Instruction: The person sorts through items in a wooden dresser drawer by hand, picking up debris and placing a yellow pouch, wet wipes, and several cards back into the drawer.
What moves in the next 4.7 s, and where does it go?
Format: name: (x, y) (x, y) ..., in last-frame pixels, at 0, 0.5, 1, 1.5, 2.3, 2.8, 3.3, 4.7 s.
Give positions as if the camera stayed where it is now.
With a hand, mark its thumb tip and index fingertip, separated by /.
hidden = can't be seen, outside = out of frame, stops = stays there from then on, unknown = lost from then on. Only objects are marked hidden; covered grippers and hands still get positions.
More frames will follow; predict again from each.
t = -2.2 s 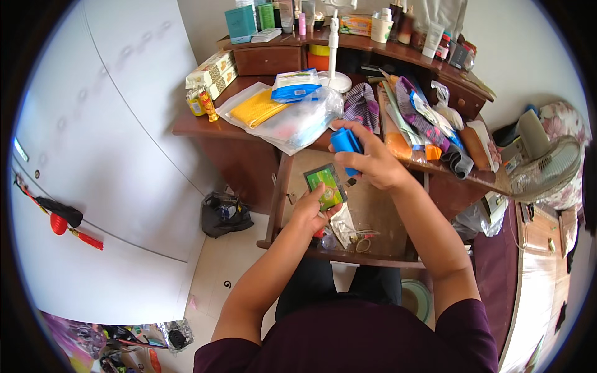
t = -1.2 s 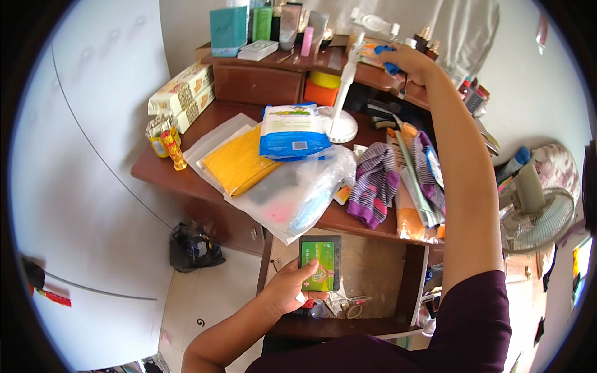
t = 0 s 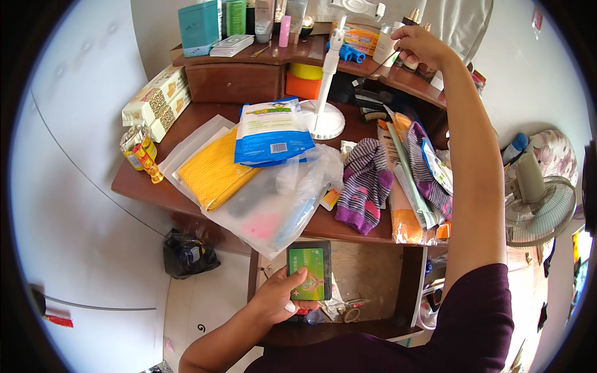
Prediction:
green card with dark plastic sleeve: (309, 270) (308, 270) (312, 269) (287, 267) (300, 268) (293, 266) (299, 259) (295, 254)
short black cable: (377, 68) (411, 58) (412, 76) hidden hidden hidden hidden hidden
black flashlight: hidden hidden hidden (284, 318) (284, 318) (284, 318) (284, 318) (317, 301)
crumpled white face mask: (332, 300) (332, 300) (332, 300) (332, 300) (332, 300) (327, 295) (337, 273) (347, 270)
left hand: (301, 269)/(311, 263) (302, 268)/(312, 265) (307, 267)/(313, 263) (286, 266)/(287, 261) (303, 270)/(302, 262) (292, 269)/(290, 260) (302, 261)/(299, 251) (294, 257)/(293, 246)
right hand: (398, 42)/(393, 39) (442, 53)/(440, 48) (421, 77)/(420, 77) (420, 214)/(411, 199) (334, 298)/(334, 283) (325, 288)/(318, 261) (341, 268)/(344, 248) (328, 301)/(319, 286)

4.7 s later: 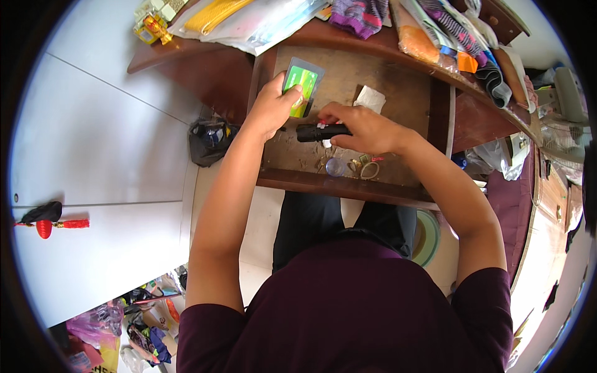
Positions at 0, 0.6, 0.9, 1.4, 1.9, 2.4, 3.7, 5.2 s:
green card with dark plastic sleeve: (302, 87) (354, 83) (337, 98) (350, 98) (350, 102) (310, 92) (334, 102) (378, 124)
black flashlight: (323, 132) (379, 96) (471, 10) hidden outside hidden hidden hidden
small red pouch: (323, 123) (323, 123) (323, 123) (323, 123) (323, 123) (323, 123) (369, 100) (415, 85)
left hand: (301, 87)/(301, 81) (351, 88)/(360, 85) (333, 92)/(340, 87) (346, 89)/(355, 89) (343, 93)/(351, 91) (305, 86)/(312, 83) (333, 96)/(334, 89) (370, 115)/(382, 112)
right hand: (338, 140)/(328, 120) (375, 113)/(380, 79) (443, 20)/(450, 3) unknown

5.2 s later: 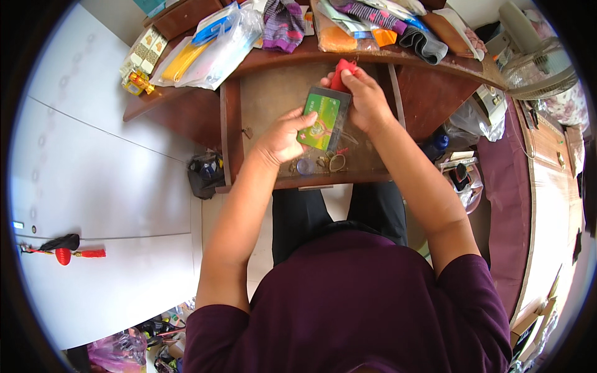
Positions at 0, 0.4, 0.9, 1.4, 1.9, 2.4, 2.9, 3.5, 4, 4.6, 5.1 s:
green card with dark plastic sleeve: (324, 119) (289, 118) (317, 103) (308, 105) (317, 107) (319, 113) (321, 117) (322, 110) (322, 108) (317, 111) (287, 116)
small red pouch: (343, 76) (349, 84) (339, 96) (342, 96) (335, 97) (349, 83) (372, 54) outside outside stops
left hand: (312, 114)/(326, 108) (290, 116)/(293, 111) (314, 100)/(314, 92) (304, 98)/(306, 95) (320, 105)/(318, 95) (325, 104)/(332, 101) (325, 107)/(332, 105) (326, 103)/(332, 100) (324, 98)/(333, 100) (324, 104)/(332, 101) (293, 109)/(300, 107)
right hand: (345, 70)/(339, 68) (348, 77)/(344, 74) (336, 92)/(336, 87) (341, 91)/(341, 87) (333, 97)/(336, 89) (350, 80)/(351, 72) (377, 47)/(377, 41) outside outside outside (355, 81)/(352, 76)

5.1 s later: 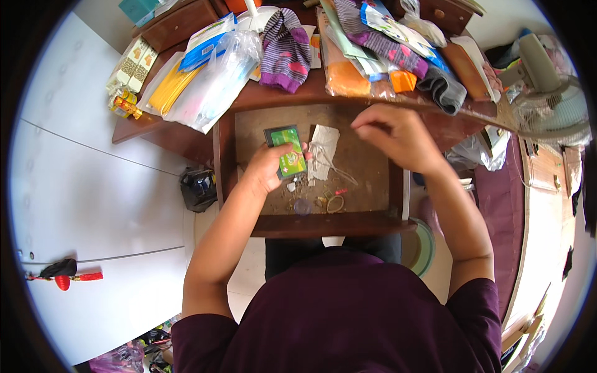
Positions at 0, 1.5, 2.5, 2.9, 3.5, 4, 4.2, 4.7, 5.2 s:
green card with dark plastic sleeve: (286, 151) (290, 146) (384, 160) (389, 159) (411, 132) (453, 47) (429, 6) outside outside
crumpled white face mask: (323, 152) (330, 156) (331, 175) stops
left hand: (293, 145)/(300, 140) (296, 141)/(302, 135) (364, 162)/(369, 146) (376, 156)/(375, 146) (402, 127)/(401, 117) (439, 40)/(440, 41) (417, 3)/outside outside outside
right hand: (364, 131)/(361, 123) (335, 154)/(344, 129) (403, 172)/(402, 169) (410, 172)/(412, 168) (424, 138)/(417, 128) (466, 49)/(457, 45) (455, 21)/(450, 18) (428, 14)/(427, 14) (432, 26)/(432, 25)

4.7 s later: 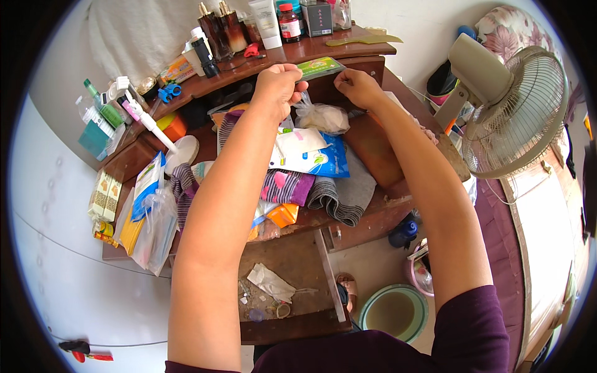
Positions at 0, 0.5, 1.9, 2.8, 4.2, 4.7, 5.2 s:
green card with dark plastic sleeve: (317, 68) (331, 69) hidden hidden hidden hidden hidden
crumpled white face mask: (271, 283) (271, 283) (271, 283) (271, 283) (277, 296) (271, 297) (276, 301)
left hand: (301, 72)/(299, 69) (321, 62)/(314, 69) (318, 56)/(321, 52) (212, 278)/(214, 260) (238, 309)/(234, 292) (247, 301)/(243, 286) (258, 301)/(264, 290)
right hand: (337, 86)/(338, 84) (343, 99)/(344, 98) (340, 90)/(340, 89) (336, 92)/(337, 75) (296, 291)/(291, 272) (291, 296)/(285, 276) (300, 305)/(282, 290)

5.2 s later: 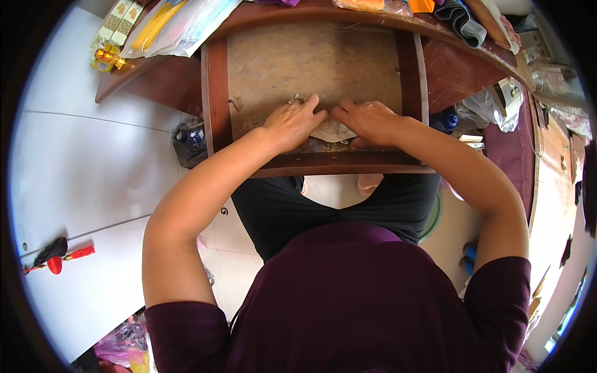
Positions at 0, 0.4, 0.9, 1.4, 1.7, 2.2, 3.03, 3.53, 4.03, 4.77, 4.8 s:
crumpled white face mask: (332, 131) (325, 114) (319, 92) (312, 74) (290, 75) (256, 76) (256, 86) (258, 87) (241, 82) (248, 85) (250, 85)
clear plastic cap: (309, 147) (309, 147) (309, 147) (309, 147) (309, 147) (309, 147) (302, 95) (276, 88) (260, 78) (267, 84) (269, 84)
left hand: (303, 132)/(316, 117) (314, 114)/(315, 107) (324, 98)/(321, 96) (307, 51)/(321, 67) (290, 61)/(294, 60) (250, 54)/(263, 63) (267, 87)/(268, 73) (274, 76)/(277, 75) (257, 78)/(258, 70) (264, 80)/(264, 74) (266, 81)/(266, 75)
right hand: (358, 144)/(342, 119) (345, 129)/(336, 106) (327, 104)/(332, 92) (307, 98)/(311, 79) (296, 86)/(291, 74) (327, 145)/(305, 138) (311, 104)/(297, 84) (278, 95)/(280, 62) (327, 141)/(310, 139) (341, 137)/(321, 135) (340, 130)/(319, 127)

